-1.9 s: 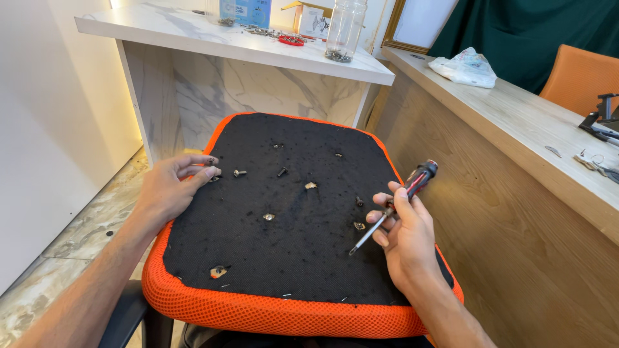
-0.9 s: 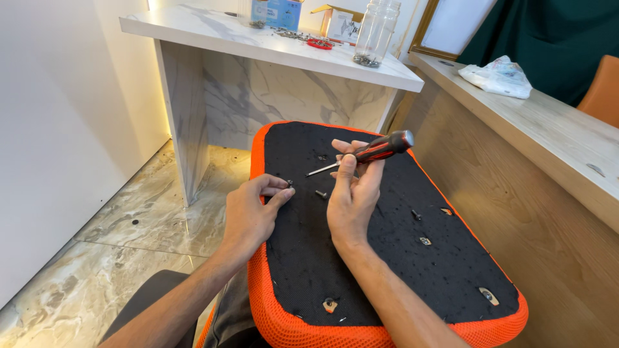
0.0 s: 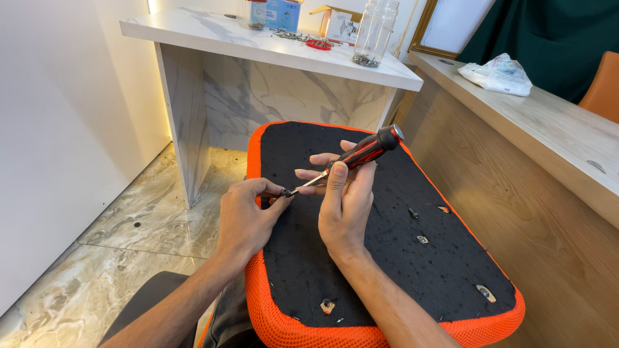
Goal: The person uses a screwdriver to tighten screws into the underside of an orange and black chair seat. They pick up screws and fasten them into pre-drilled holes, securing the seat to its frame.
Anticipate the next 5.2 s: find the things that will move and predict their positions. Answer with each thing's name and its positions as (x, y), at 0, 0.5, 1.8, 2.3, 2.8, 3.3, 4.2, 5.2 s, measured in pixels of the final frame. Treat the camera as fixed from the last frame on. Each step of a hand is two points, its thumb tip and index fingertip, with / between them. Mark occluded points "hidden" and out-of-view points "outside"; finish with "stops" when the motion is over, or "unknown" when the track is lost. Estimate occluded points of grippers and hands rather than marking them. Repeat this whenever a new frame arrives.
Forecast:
red and black screwdriver: (346, 161) (348, 162) (312, 137) (287, 125) (286, 127) (290, 123) (288, 124) (284, 118)
small dark screw: (284, 193) (285, 193) hidden (270, 186) (273, 188) (272, 187) (273, 187) (277, 188)
left hand: (289, 195)/(283, 194) (290, 196)/(283, 193) (291, 188)/(286, 182) (284, 187)/(280, 177) (285, 190)/(285, 179) (285, 189)/(284, 182) (284, 189)/(279, 190) (284, 189)/(280, 185)
right hand: (339, 163)/(343, 143) (336, 164)/(342, 145) (313, 121)/(331, 88) (274, 101)/(279, 59) (271, 110)/(279, 58) (282, 107)/(292, 49) (280, 110)/(288, 50) (265, 116)/(287, 55)

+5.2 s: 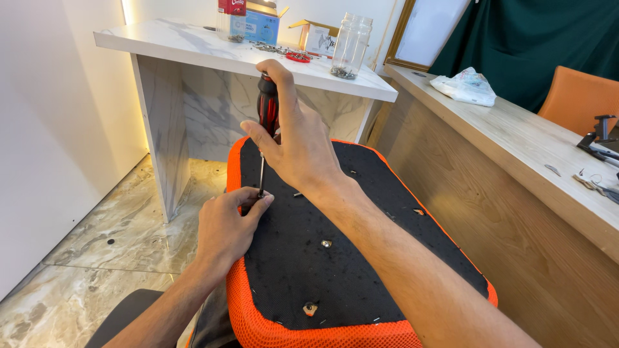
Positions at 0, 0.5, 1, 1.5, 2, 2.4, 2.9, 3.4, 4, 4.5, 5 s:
red and black screwdriver: (266, 129) (266, 131) (277, 133) (267, 133) (264, 134) (262, 130) (259, 128) (255, 127) (249, 127) (256, 133) (267, 131)
orange and black chair seat: (346, 229) (346, 229) (347, 230) (331, 227) stops
left hand: (268, 197)/(264, 194) (257, 244)/(203, 224) (290, 267)/(242, 237) (256, 263)/(230, 236) (255, 209)/(230, 183) (251, 192)/(243, 184) (255, 194)/(248, 186) (256, 190)/(249, 183) (255, 193)/(250, 184) (254, 196)/(252, 183) (254, 198)/(250, 186)
right hand: (247, 126)/(268, 69) (255, 119)/(273, 62) (274, 121)/(294, 60) (265, 128)/(281, 66) (253, 128)/(268, 69) (254, 125)/(267, 66) (243, 127)/(263, 69) (238, 128)/(254, 67) (233, 128)/(244, 63) (238, 130)/(257, 72) (260, 120)/(274, 62)

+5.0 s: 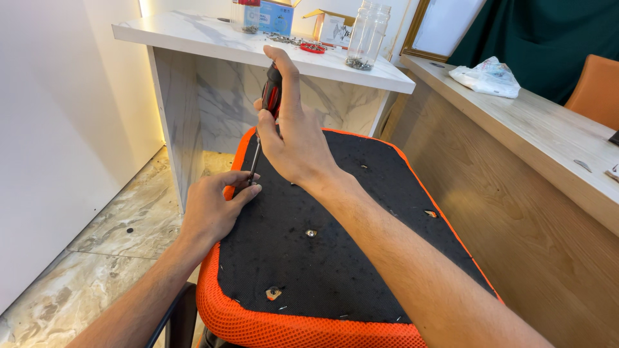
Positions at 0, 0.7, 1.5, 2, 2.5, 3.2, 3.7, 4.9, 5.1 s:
right hand: (259, 107)/(271, 44) (251, 114)/(270, 55) (253, 115)/(255, 52) (250, 116)/(260, 52) (252, 119)/(275, 61) (270, 112)/(291, 55) (259, 120)/(282, 66) (271, 117)/(289, 61) (258, 115)/(278, 66)

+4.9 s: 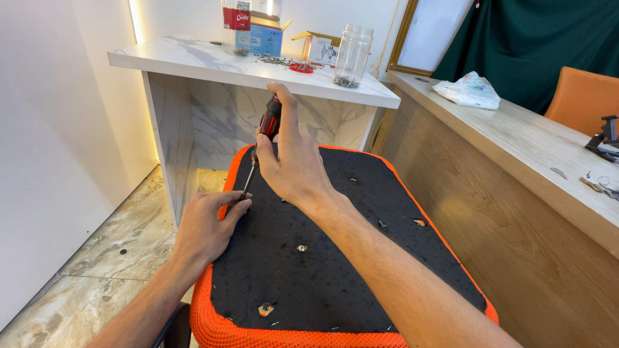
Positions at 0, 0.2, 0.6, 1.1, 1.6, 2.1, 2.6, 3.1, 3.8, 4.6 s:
red and black screwdriver: (262, 141) (256, 142) (257, 142) (255, 141) (253, 144) (263, 143) (250, 145) (255, 142) stops
right hand: (259, 134)/(273, 82) (246, 133)/(263, 87) (253, 135)/(270, 83) (251, 136)/(264, 82) (243, 144)/(259, 87) (258, 134)/(272, 78) (236, 138)/(252, 83) (246, 133)/(262, 82) (249, 132)/(267, 82) (251, 136)/(270, 84)

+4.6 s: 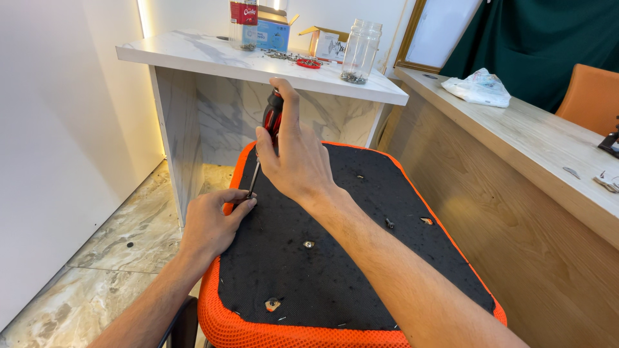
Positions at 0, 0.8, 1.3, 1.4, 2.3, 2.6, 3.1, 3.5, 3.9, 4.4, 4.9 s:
left hand: (252, 202)/(249, 194) (251, 202)/(248, 196) (252, 202)/(249, 196) (251, 202)/(248, 195) (261, 209)/(234, 188) stops
right hand: (261, 132)/(281, 81) (252, 134)/(272, 83) (260, 131)/(273, 78) (250, 134)/(267, 80) (250, 138)/(259, 79) (247, 136)/(262, 80) (259, 136)/(276, 81) (247, 140)/(263, 81) (246, 138)/(261, 85) (261, 133)/(278, 81) (258, 133)/(271, 79)

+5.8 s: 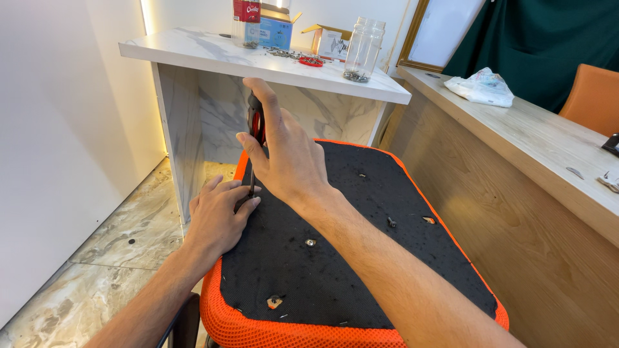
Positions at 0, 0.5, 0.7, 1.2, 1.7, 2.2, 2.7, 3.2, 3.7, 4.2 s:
red and black screwdriver: (255, 140) (261, 139) (262, 141) (266, 141) (252, 140) (260, 139) (267, 136) (267, 134) (278, 139) (263, 135)
right hand: (238, 136)/(254, 75) (254, 131)/(267, 70) (245, 136)/(265, 78) (262, 135)/(272, 80) (242, 138)/(251, 80) (249, 127)/(262, 79) (265, 124)/(278, 69) (261, 126)/(275, 71) (273, 128)/(299, 85) (256, 128)/(269, 75)

